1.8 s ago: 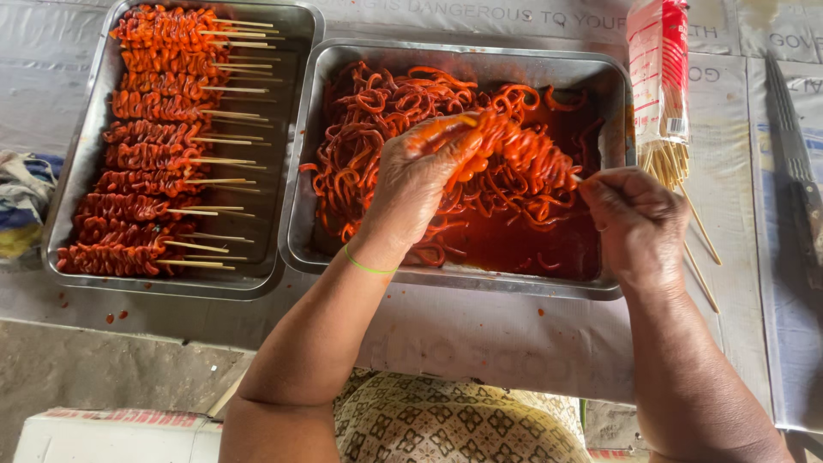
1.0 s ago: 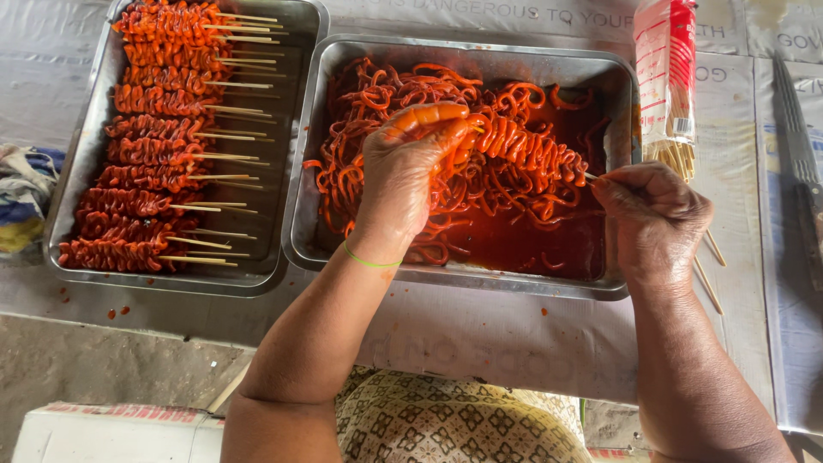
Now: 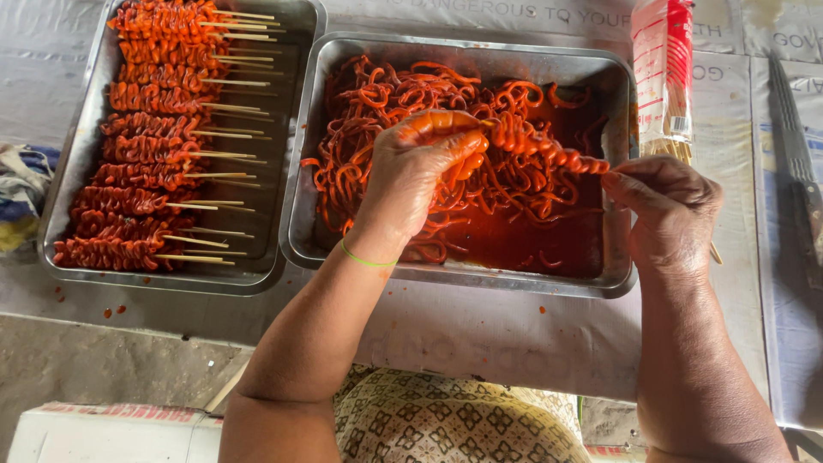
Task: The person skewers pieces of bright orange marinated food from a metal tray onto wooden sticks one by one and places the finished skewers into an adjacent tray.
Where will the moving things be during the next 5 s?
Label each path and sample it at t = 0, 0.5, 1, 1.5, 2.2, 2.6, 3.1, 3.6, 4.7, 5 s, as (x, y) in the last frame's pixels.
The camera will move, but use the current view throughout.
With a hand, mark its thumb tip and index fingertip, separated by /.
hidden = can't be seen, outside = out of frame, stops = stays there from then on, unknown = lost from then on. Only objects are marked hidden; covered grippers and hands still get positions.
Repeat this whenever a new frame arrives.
wooden skewer full of orange marinated food: (545, 148) (534, 150) (532, 146) (522, 147) (524, 147) (519, 146) (521, 147) (525, 150) (539, 141) (529, 150)
left hand: (471, 136)/(476, 123) (457, 125)/(465, 114) (464, 126)/(467, 105) (473, 134)/(484, 118) (453, 116)/(462, 104) (455, 120)/(453, 103) (467, 124)/(467, 106) (481, 134)/(485, 116) (498, 222)/(517, 186) (464, 125)/(467, 67)
right hand: (613, 179)/(619, 173) (607, 182)/(618, 175) (595, 184)/(608, 190) (583, 184)/(582, 183) (602, 178)/(609, 178) (598, 177)/(607, 178) (588, 182)/(595, 183) (592, 180)/(599, 181) (596, 179)/(601, 181) (589, 182)/(598, 184)

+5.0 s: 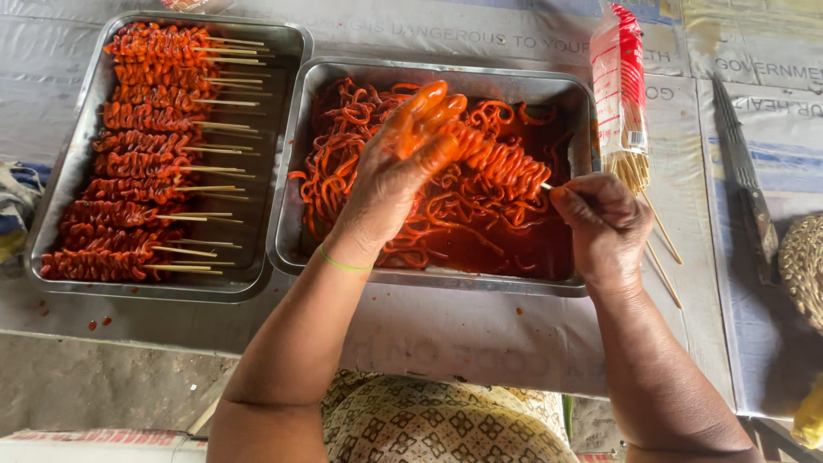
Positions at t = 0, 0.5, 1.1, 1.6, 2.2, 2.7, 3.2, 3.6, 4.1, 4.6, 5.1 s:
wooden skewer full of orange marinated food: (502, 162) (465, 181) (366, 146) (116, 88) (136, 71) (146, 60) stops
wooden skewer stick: hidden hidden hidden hidden hidden hidden hidden hidden (662, 192) (683, 174) (527, 124)
orange marinated food strand: hidden hidden hidden hidden hidden hidden hidden hidden (491, 221) (486, 205) (445, 151)
left hand: (443, 140)/(445, 88) (450, 157)/(460, 136) (346, 210)/(287, 159) (115, 280)/(62, 267) (130, 276)/(80, 260) (135, 268)/(89, 251) (117, 255)/(84, 242) (288, 233)/(278, 214) (475, 226)/(468, 233) (472, 220)/(472, 221) (444, 135)/(449, 133)
right hand: (558, 193)/(566, 195) (547, 192)/(554, 196) (514, 161)/(514, 157) (288, 71)/(295, 70) (257, 60)/(266, 55) (272, 54)/(294, 58) (622, 98)/(621, 111) (672, 214)/(684, 212) (685, 214)/(678, 208) (721, 216)/(717, 215) (562, 175)/(556, 168)

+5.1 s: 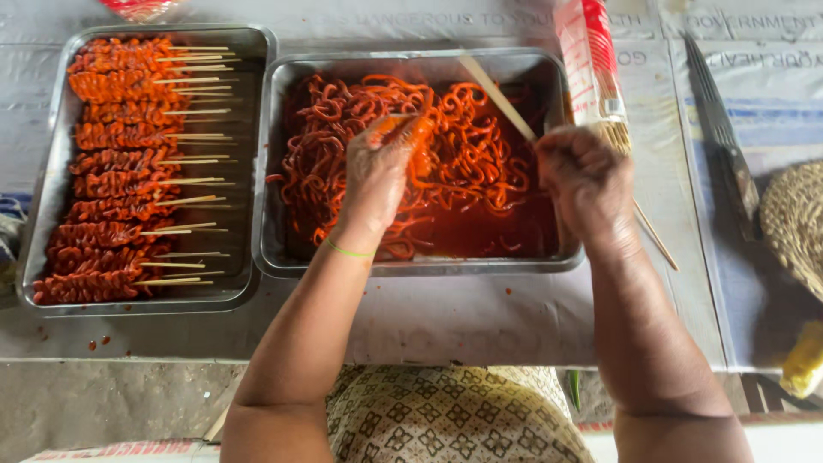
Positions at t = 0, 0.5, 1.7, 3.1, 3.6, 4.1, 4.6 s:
wooden skewer stick: (502, 103) (476, 140) (461, 156) (467, 164) (461, 163) (457, 152) (470, 156)
orange marinated food strand: (423, 139) (407, 141) (410, 148) (415, 145) (415, 143) (433, 140) (421, 150)
left hand: (420, 124)/(425, 121) (400, 124)/(400, 112) (402, 127)/(405, 112) (401, 131)/(403, 117) (405, 134)/(411, 121) (424, 150)/(425, 133) (401, 132)/(407, 119)
right hand: (543, 151)/(536, 144) (525, 177)/(522, 169) (509, 186)/(506, 182) (508, 188)/(509, 180) (502, 191)/(502, 182) (504, 183)/(503, 177) (514, 180)/(521, 173)

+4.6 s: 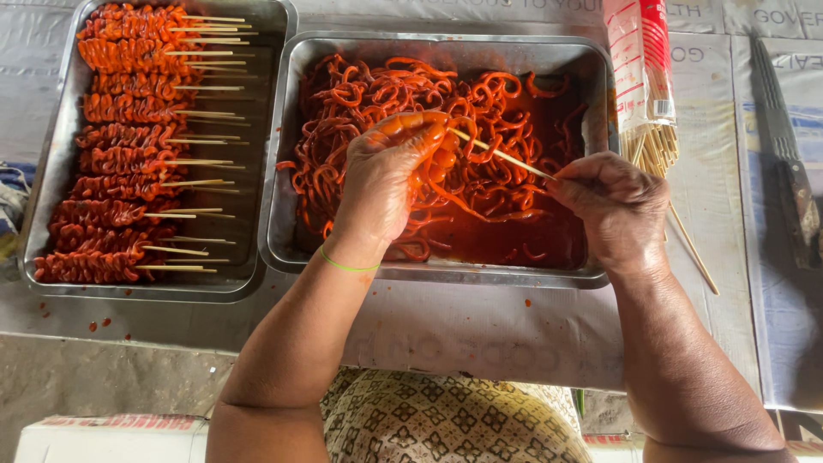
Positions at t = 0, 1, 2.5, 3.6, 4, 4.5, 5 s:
wooden skewer stick: (505, 157) (492, 160) (507, 158) (514, 157) (507, 158) (493, 158) (519, 139)
orange marinated food strand: (453, 149) (462, 155) (471, 149) (475, 150) (473, 146) (464, 147) (485, 128)
left hand: (432, 129)/(440, 114) (459, 151)/(461, 141) (441, 140)/(444, 126) (435, 136)/(438, 123) (446, 138)/(449, 127) (457, 161)/(456, 154) (442, 144)/(448, 133)
right hand: (553, 186)/(562, 179) (539, 190)/(546, 184) (552, 185)/(559, 182) (560, 180)/(577, 177) (547, 184)/(564, 185) (535, 183)/(553, 185) (567, 177)/(572, 168)

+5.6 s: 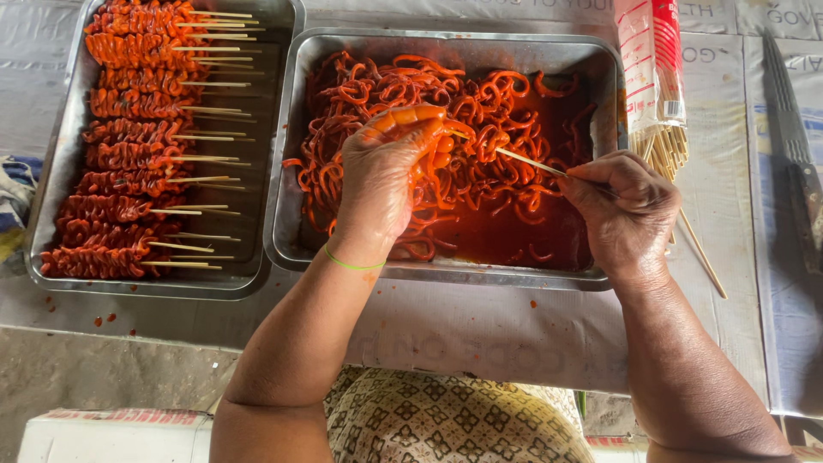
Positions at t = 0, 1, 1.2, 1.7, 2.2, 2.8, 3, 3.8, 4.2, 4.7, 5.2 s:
wooden skewer stick: (513, 154) (494, 155) (491, 157) (517, 141) (508, 149) (494, 150) (521, 125) (512, 146) (506, 146) (508, 142) (512, 149)
orange marinated food strand: (481, 141) (472, 144) (467, 147) (485, 128) (474, 133) (463, 136) (493, 105) (475, 132) (473, 132) (477, 125) (474, 138)
left hand: (431, 124)/(432, 109) (469, 150)/(472, 135) (467, 152)/(471, 139) (430, 124)/(438, 111) (426, 119)/(428, 106) (447, 134)/(449, 117) (447, 132)/(453, 120) (422, 120)/(422, 102) (436, 127)/(439, 112) (445, 134)/(454, 122) (425, 120)/(429, 108)
right hand: (561, 181)/(575, 178) (542, 186)/(554, 187) (545, 188)/(555, 190) (581, 173)/(585, 172) (573, 176)/(578, 178) (550, 186)/(555, 185) (576, 169)/(576, 167) (572, 178)/(583, 172) (563, 181)/(575, 175) (576, 170)/(570, 168) (576, 173)/(585, 168)

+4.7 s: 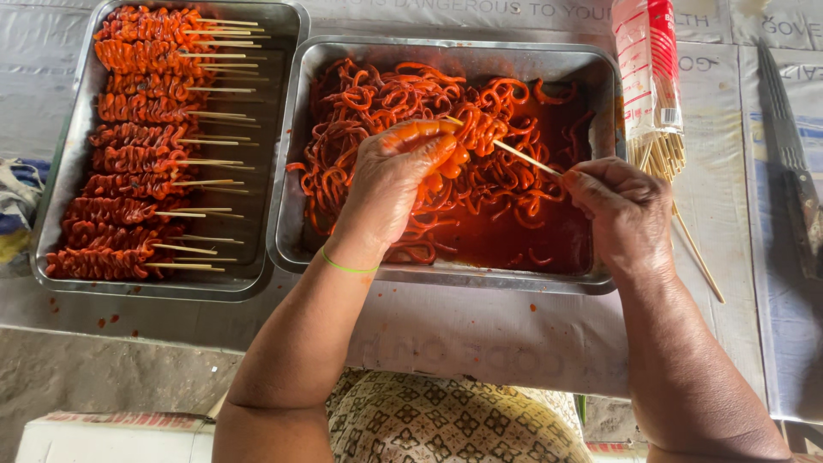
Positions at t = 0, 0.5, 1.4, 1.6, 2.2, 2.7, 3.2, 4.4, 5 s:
orange marinated food strand: (477, 131) (474, 144) (463, 138) (460, 138) (483, 116) (471, 136) (466, 134) (478, 115) (470, 136)
left hand: (446, 139)/(454, 128) (426, 125)/(430, 113) (431, 126)/(436, 112) (436, 127)/(445, 114) (439, 128)/(448, 116) (424, 123)/(428, 112) (421, 125)/(426, 108) (442, 132)/(445, 118) (420, 123)/(423, 108)
right hand: (574, 176)/(568, 175) (574, 180)/(582, 175) (562, 182)/(571, 181) (555, 184)/(557, 180) (568, 179)/(563, 174) (564, 184)/(573, 181) (563, 185)/(570, 185) (563, 178)/(558, 174) (569, 179)/(580, 175)

